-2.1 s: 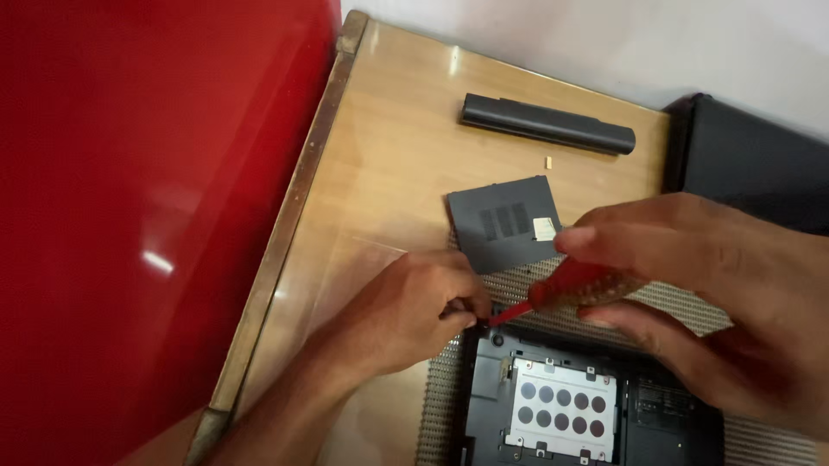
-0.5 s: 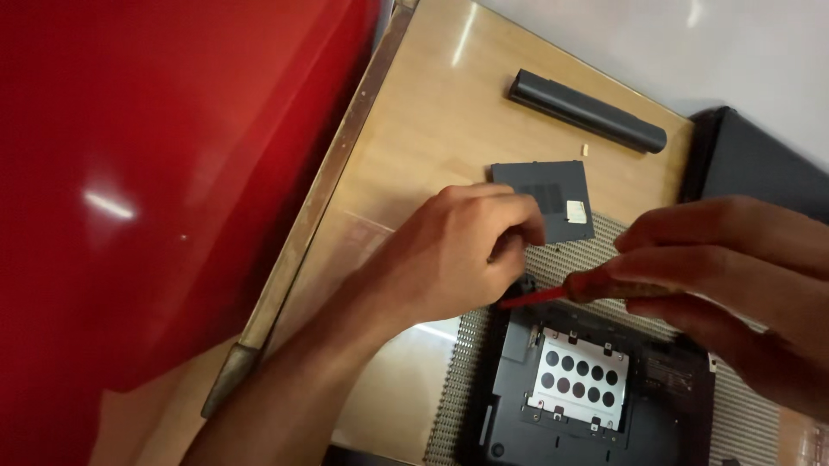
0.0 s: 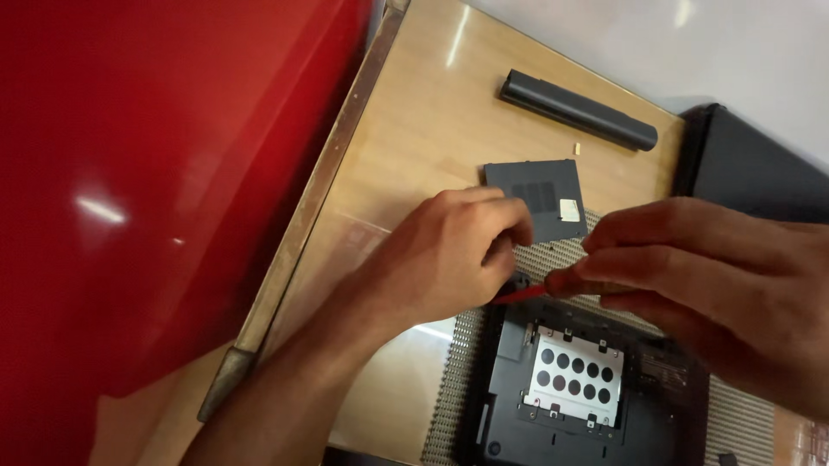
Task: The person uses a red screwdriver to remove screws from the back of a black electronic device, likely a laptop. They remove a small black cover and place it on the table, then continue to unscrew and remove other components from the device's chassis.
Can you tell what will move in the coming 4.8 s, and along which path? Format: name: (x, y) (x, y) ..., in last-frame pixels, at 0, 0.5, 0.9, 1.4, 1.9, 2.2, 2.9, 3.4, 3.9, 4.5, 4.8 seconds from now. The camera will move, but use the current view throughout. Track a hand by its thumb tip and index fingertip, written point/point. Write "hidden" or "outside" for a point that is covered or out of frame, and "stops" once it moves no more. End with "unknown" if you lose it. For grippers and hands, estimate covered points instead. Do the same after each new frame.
red screwdriver: (562, 283) (575, 287) (623, 270) (624, 272) (624, 272) (626, 274) (634, 273) (647, 289) (685, 277) (705, 284) (699, 285)
left hand: (502, 256)/(520, 254) (506, 252)/(521, 252) (530, 274)/(554, 274) (552, 294)/(560, 288) (552, 294)/(560, 289) (553, 298)/(564, 290) (508, 272)/(533, 272) (447, 277)/(456, 291) (467, 296)/(479, 292) (551, 286)/(548, 288) (548, 283)/(547, 285)
right hand: (609, 321)/(573, 270) (630, 322)/(593, 268) (712, 310)/(682, 234) (700, 305)/(683, 238) (693, 296)/(677, 238) (674, 288)/(623, 262) (687, 279)/(630, 263) (717, 314)/(709, 273) (750, 304)/(794, 260) (783, 321)/outside (780, 319)/(818, 283)

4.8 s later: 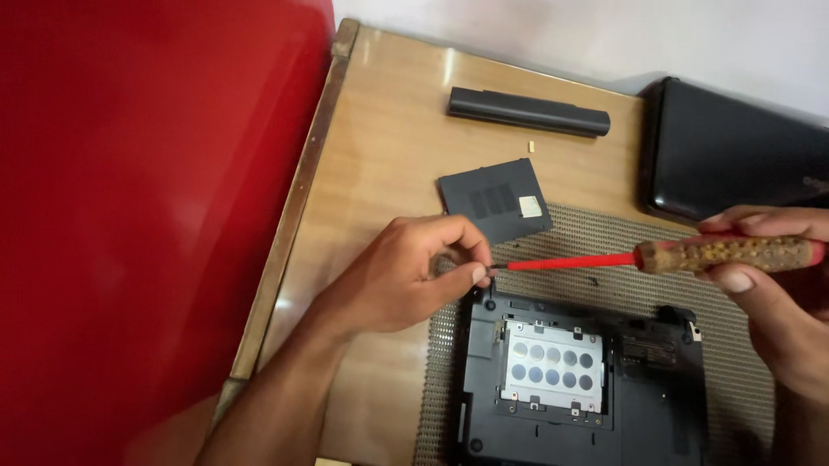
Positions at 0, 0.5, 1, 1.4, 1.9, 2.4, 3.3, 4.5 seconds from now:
red screwdriver: (650, 258) (656, 251) (651, 213) (654, 252) (641, 216) (571, 229) (531, 240) (592, 231)
tiny dark screw: (490, 267) (487, 261) (476, 232) (474, 228) (480, 237) hidden hidden hidden
left hand: (480, 278)/(483, 280) (478, 272)/(481, 272) (469, 245)/(470, 241) (467, 242)/(470, 234) (470, 250)/(473, 248) (463, 296)/(456, 297) (462, 306)/(456, 300) (442, 307)/(451, 307)
right hand: (729, 279)/(759, 237) (740, 276)/(763, 230) (660, 256)/(723, 176) (539, 262)/(526, 229) (533, 244)/(497, 228) (498, 285)/(480, 281) (474, 302)/(469, 289) (515, 287)/(510, 280)

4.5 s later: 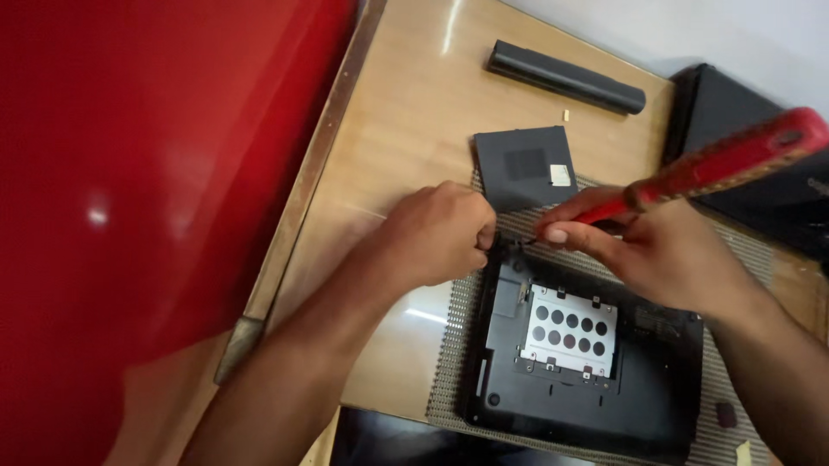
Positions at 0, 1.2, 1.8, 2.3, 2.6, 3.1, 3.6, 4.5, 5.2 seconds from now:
red screwdriver: (642, 194) (730, 300) (738, 304) (770, 275) (762, 266) (711, 222) (624, 201) (589, 200) (588, 202)
tiny dark screw: hidden (555, 178) (553, 183) (563, 196) (564, 199) (538, 229) hidden hidden hidden
left hand: (470, 261)/(479, 263) (535, 185)/(539, 181) (543, 192)/(551, 190) (556, 207)/(560, 198) (558, 212)/(544, 198) (534, 243)/(523, 220) (501, 269)/(491, 251) (499, 264)/(491, 249) (578, 253)/(574, 209)
right hand: (554, 245)/(545, 240) (600, 243)/(608, 213) (601, 250)/(605, 218) (613, 242)/(609, 216) (611, 243)/(604, 220) (582, 252)/(572, 245) (538, 261)/(529, 260) (530, 254)/(530, 248) (520, 250)/(538, 253)

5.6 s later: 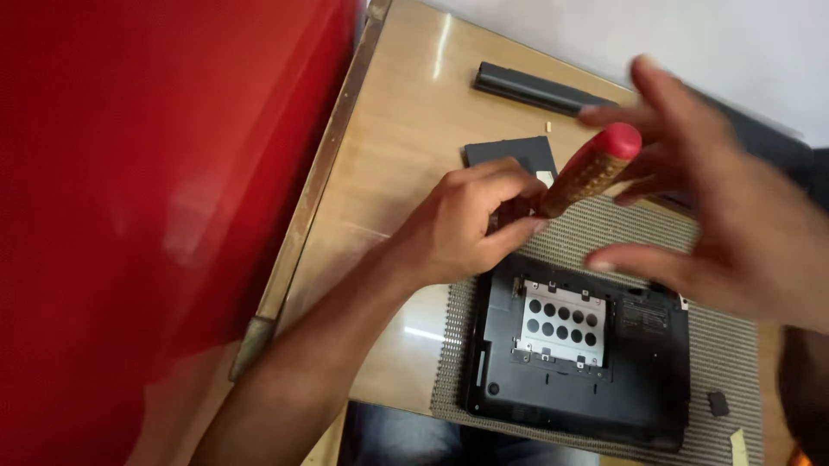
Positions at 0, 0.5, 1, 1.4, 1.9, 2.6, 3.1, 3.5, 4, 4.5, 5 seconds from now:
red screwdriver: (557, 199) (574, 231) (558, 236) (535, 221) (552, 226) (547, 219) (546, 227) (551, 219) (551, 215) (558, 228) (534, 222)
left hand: (543, 230)/(545, 213) (552, 263)/(555, 236) (554, 269)/(554, 239) (547, 257)/(555, 222) (561, 265)/(564, 187) (555, 256)/(555, 194) (559, 270)/(565, 204) (560, 259)/(557, 187) (560, 266)/(565, 200) (558, 262)/(558, 211) (557, 258)/(558, 218)
right hand: (599, 280)/(647, 65) (575, 251)/(614, 241) (550, 250)/(582, 218) (539, 219)/(542, 205) (562, 239)/(592, 181) (619, 212)/(533, 211) (553, 255)/(538, 211) (591, 228)/(566, 214) (561, 212)/(612, 215) (620, 297)/(549, 214) (650, 227)/(547, 232)

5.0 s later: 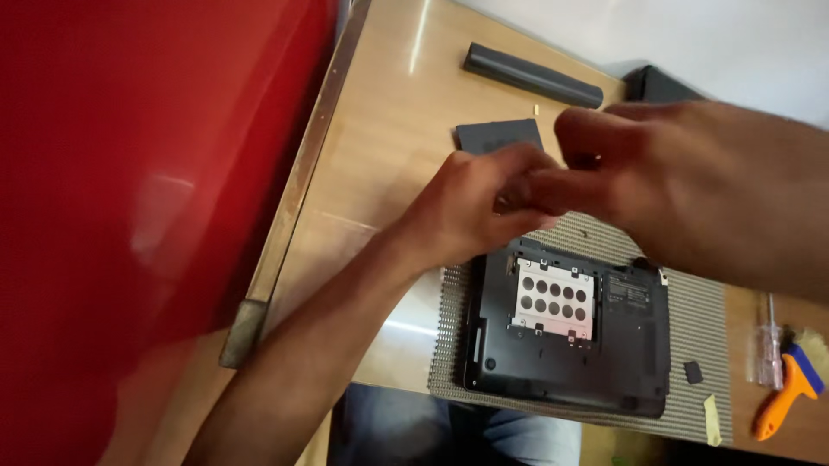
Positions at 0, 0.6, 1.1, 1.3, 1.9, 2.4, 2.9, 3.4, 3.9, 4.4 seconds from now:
red screwdriver: (534, 194) (558, 197) (553, 203) (567, 203) (543, 195) (542, 191) (561, 197) (567, 203) (560, 205) (552, 187)
left hand: (557, 228)/(557, 190) (564, 237)/(568, 168) (561, 231)/(564, 162) (560, 234)/(569, 170) (552, 230)/(557, 164) (556, 224)/(557, 155) (558, 234)/(557, 175) (550, 231)/(568, 171) (561, 234)/(570, 168) (560, 229)/(555, 187)
right hand: (645, 198)/(547, 203) (578, 211)/(554, 171) (553, 227)/(571, 193) (582, 268)/(548, 173) (602, 201)/(533, 201) (599, 205)/(516, 185) (606, 251)/(551, 190) (548, 239)/(573, 182) (570, 218)/(573, 209) (595, 202)/(562, 209)

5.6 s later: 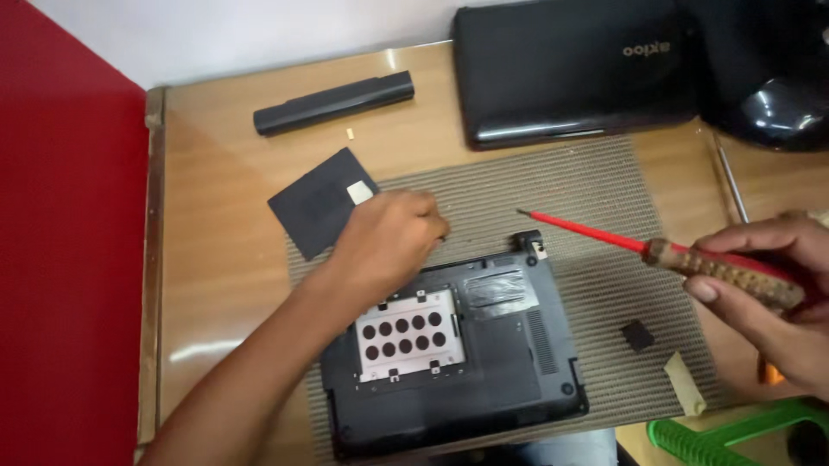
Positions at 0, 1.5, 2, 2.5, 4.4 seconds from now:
red screwdriver: (661, 254) hidden (759, 280) hidden hidden
left hand: (432, 240)/(429, 251) (545, 233)/(553, 246) (546, 246)/(552, 259) (544, 258)/(535, 264) (530, 249)/(555, 248)

